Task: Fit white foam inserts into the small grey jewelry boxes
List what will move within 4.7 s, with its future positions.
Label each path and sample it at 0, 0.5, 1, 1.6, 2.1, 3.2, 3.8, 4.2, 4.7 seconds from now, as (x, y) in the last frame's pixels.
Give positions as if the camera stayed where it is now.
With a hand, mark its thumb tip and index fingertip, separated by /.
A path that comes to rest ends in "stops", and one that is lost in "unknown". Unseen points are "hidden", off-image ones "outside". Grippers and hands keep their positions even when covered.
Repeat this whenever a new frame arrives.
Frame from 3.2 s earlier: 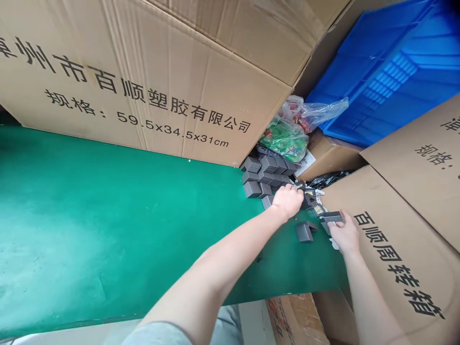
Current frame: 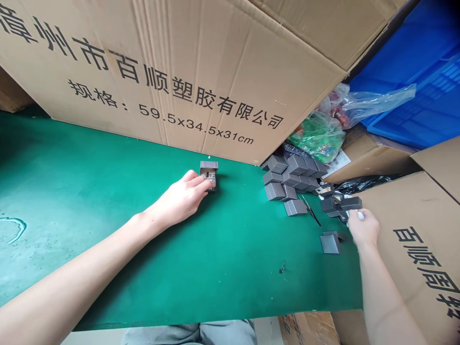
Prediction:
grey jewelry box: (209, 174) (210, 175) (209, 175) (210, 175) (210, 177) (215, 188) (224, 194) (225, 203) (218, 196)
white foam insert: (360, 216) (367, 219) (324, 213) (250, 203) (244, 203) (235, 196) (223, 198) (226, 204) (221, 197)
white foam insert: hidden hidden hidden (239, 192) (243, 183) hidden hidden hidden hidden
left hand: (208, 191)/(214, 190) (208, 192)/(213, 190) (208, 192)/(215, 190) (209, 192)/(210, 191) (203, 177)/(199, 155) (218, 182)/(217, 180) (228, 207)/(231, 187) (231, 205)/(230, 189) (228, 194)/(227, 188)

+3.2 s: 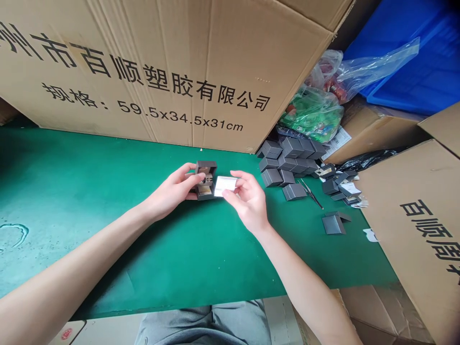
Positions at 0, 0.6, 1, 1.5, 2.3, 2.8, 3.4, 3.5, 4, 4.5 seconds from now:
grey jewelry box: (206, 180) (215, 185) (217, 193) (208, 187) (203, 179) (204, 181) (205, 183) (206, 184) (211, 197) (204, 237)
white foam insert: (225, 186) (215, 188) (218, 194) (212, 188) (205, 182) (205, 183) (206, 185) (207, 186) (209, 200) (203, 238)
open grey jewelry box: hidden hidden hidden hidden (322, 169) (323, 174) (323, 181) (324, 180) (318, 165) (79, 151)
left hand: (207, 173)/(208, 172) (219, 197)/(222, 177) (221, 195)/(222, 179) (218, 184)/(218, 179) (208, 176)/(210, 166) (208, 178)/(212, 169) (210, 178)/(213, 171) (211, 180)/(213, 171) (213, 196)/(217, 194) (209, 240)/(207, 236)
right hand: (224, 190)/(230, 174) (215, 196)/(221, 176) (216, 197)/(226, 170) (213, 195)/(221, 171) (331, 170)/(342, 168) (340, 172)/(336, 170) (320, 189)/(313, 186) (317, 189)/(312, 187) (310, 172)/(307, 167) (185, 170)/(178, 166)

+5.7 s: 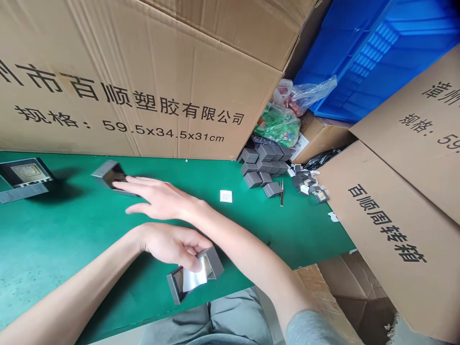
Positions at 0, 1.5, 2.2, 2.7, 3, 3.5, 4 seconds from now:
grey jewelry box: (195, 274) (216, 245) (209, 219) (206, 205) (193, 194) (190, 192) (206, 249)
white foam insert: (195, 274) (217, 248) (210, 222) (206, 208) (196, 196) (191, 194) (207, 251)
grey jewelry box: hidden (239, 230) (244, 219) (304, 202) stops
open grey jewelry box: (110, 175) (96, 165) stops
open grey jewelry box: (320, 194) (320, 194) (320, 194) (320, 194) (320, 194) (325, 186) (182, 189)
left hand: (201, 276)/(194, 258) (223, 240)/(228, 244) unknown
right hand: (136, 207)/(122, 185) (245, 239)/(238, 216) (248, 229)/(247, 206) (305, 205)/(303, 191) (332, 192)/(338, 185) (333, 189)/(334, 186) (187, 185)/(190, 186)

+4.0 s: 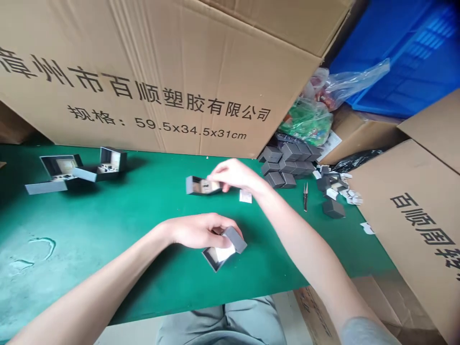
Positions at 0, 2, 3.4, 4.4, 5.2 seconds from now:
grey jewelry box: (224, 248) hidden hidden (218, 191) (221, 196)
white foam insert: (225, 250) hidden hidden (216, 192) (217, 195)
open grey jewelry box: (203, 185) (140, 161) stops
open grey jewelry box: (325, 183) (322, 173) (154, 153) stops
right hand: (207, 181)/(210, 182) (318, 179)/(316, 175) (214, 165)/(206, 162) (225, 195)/(221, 193) (222, 196)/(221, 200)

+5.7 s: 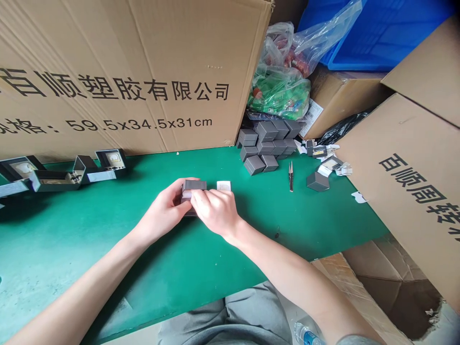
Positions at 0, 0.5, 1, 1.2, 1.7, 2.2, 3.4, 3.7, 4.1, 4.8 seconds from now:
grey jewelry box: (194, 196) (190, 195) (182, 193) (187, 194) (187, 188) (188, 194) stops
left hand: (198, 200)/(201, 184) (196, 200)/(198, 188) (196, 193)/(195, 181) (196, 194)/(193, 176) (184, 193)/(188, 174) (182, 198)/(193, 184) stops
right hand: (196, 192)/(197, 199) (195, 194)/(191, 194) (197, 187)/(193, 169) (193, 187)/(190, 166) (199, 190)/(187, 168) (200, 192)/(187, 176) (201, 192)/(190, 178) stops

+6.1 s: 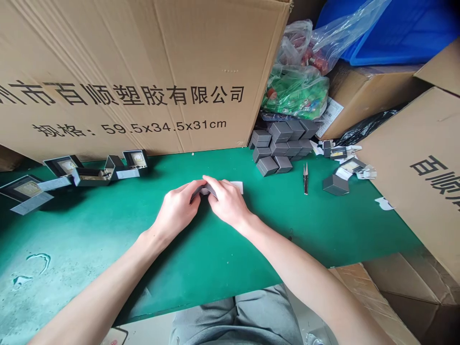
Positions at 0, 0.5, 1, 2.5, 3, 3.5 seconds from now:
grey jewelry box: (204, 192) (204, 192) (205, 190) (190, 168) (192, 169) (196, 171)
white foam insert: (238, 187) (238, 187) (238, 187) (218, 184) (215, 186) (220, 181)
left hand: (196, 195)/(207, 182) (195, 194)/(206, 183) (194, 191)/(204, 178) (193, 176)/(186, 162) (190, 174)/(188, 166) (196, 177)/(193, 167)
right hand: (213, 192)/(203, 177) (212, 191)/(203, 178) (205, 191)/(200, 172) (227, 179)/(219, 178) (216, 194)/(209, 188) (225, 178)/(216, 174)

